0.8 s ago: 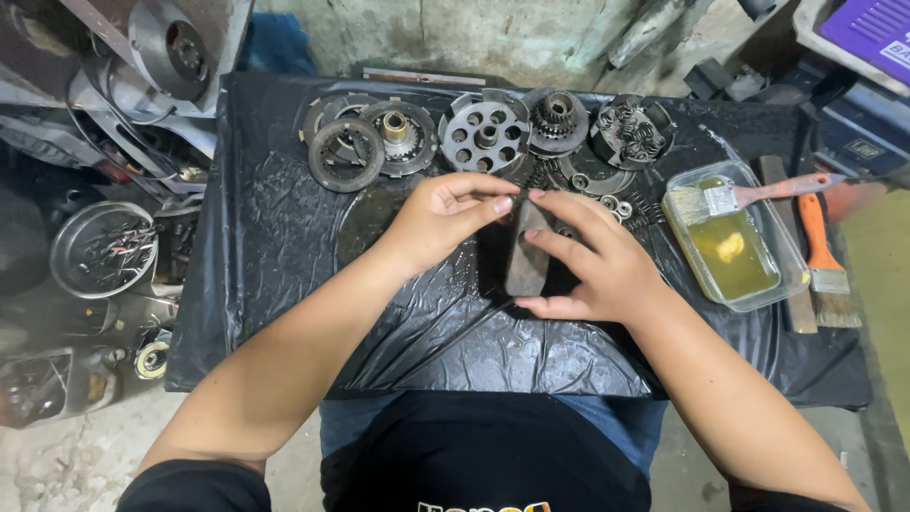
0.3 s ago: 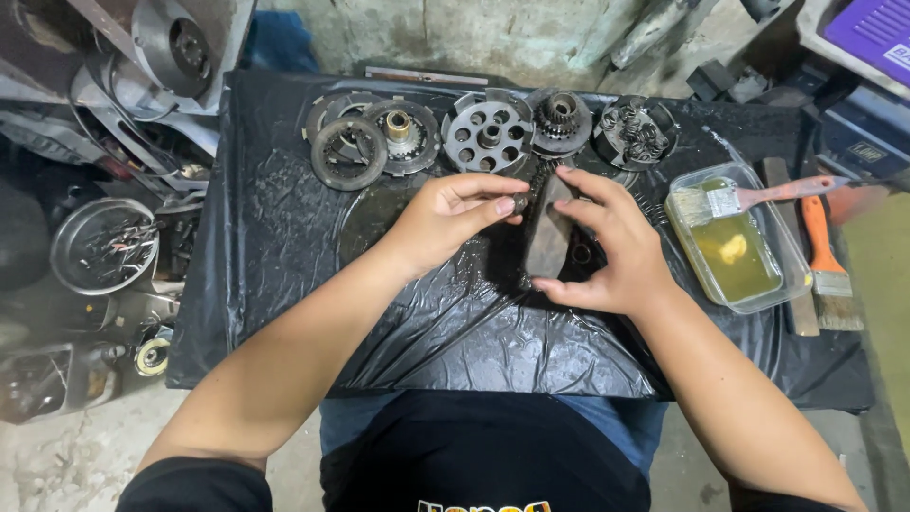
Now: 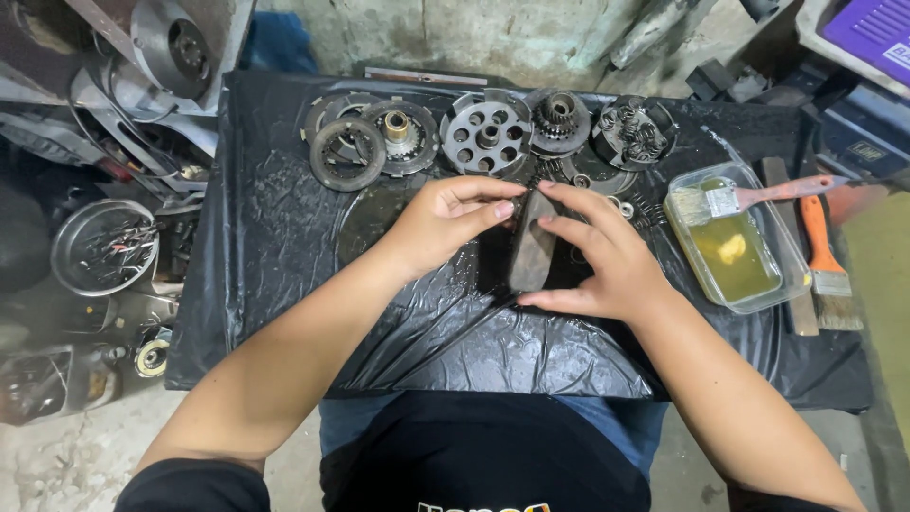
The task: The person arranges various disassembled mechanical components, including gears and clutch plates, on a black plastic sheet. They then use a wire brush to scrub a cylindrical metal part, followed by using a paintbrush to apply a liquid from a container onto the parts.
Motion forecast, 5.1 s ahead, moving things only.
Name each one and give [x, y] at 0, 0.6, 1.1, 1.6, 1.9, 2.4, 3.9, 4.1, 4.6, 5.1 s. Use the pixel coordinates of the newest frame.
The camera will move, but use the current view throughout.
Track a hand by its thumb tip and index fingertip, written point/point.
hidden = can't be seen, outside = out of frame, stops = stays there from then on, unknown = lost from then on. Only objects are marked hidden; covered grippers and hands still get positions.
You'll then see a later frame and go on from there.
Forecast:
wooden wire brush: [533, 240] [555, 211] [538, 224] [531, 236] [529, 239] [528, 247] [550, 231] [550, 222] [556, 219] [555, 234]
small cylindrical metal bushing: [513, 203] [509, 198] [508, 201] [509, 196] [508, 198] [510, 207] [514, 209] [513, 212] [506, 211] [515, 233]
left hand: [511, 208]/[520, 184] [510, 215]/[513, 167] [507, 215]/[517, 173] [511, 211]/[509, 164] [511, 212]/[512, 182] [512, 219]/[515, 191] [517, 224]/[514, 180] [517, 225]/[516, 185] [505, 223]/[517, 168] [514, 246]/[529, 163]
right hand: [519, 291]/[538, 219] [530, 252]/[573, 174] [523, 273]/[540, 197] [522, 283]/[528, 202] [522, 287]/[527, 206] [520, 296]/[525, 221] [556, 274]/[543, 199] [553, 262]/[551, 191] [566, 261]/[554, 191] [574, 262]/[545, 179]

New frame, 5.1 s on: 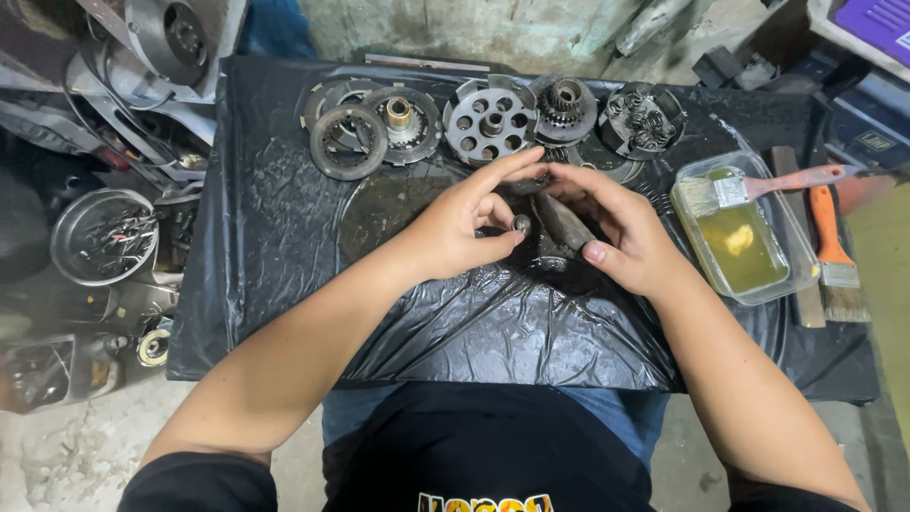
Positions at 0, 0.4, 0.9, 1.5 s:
wooden wire brush: [562, 225] [562, 225] [580, 216] [570, 212]
small cylindrical metal bushing: [520, 223] [520, 219] [516, 199] [518, 191]
left hand: [519, 237]/[536, 152] [517, 234]/[534, 150] [512, 213]/[519, 152] [515, 202]/[510, 139]
right hand: [581, 254]/[552, 168] [585, 250]/[549, 183] [638, 220]/[557, 185] [616, 239]/[559, 178]

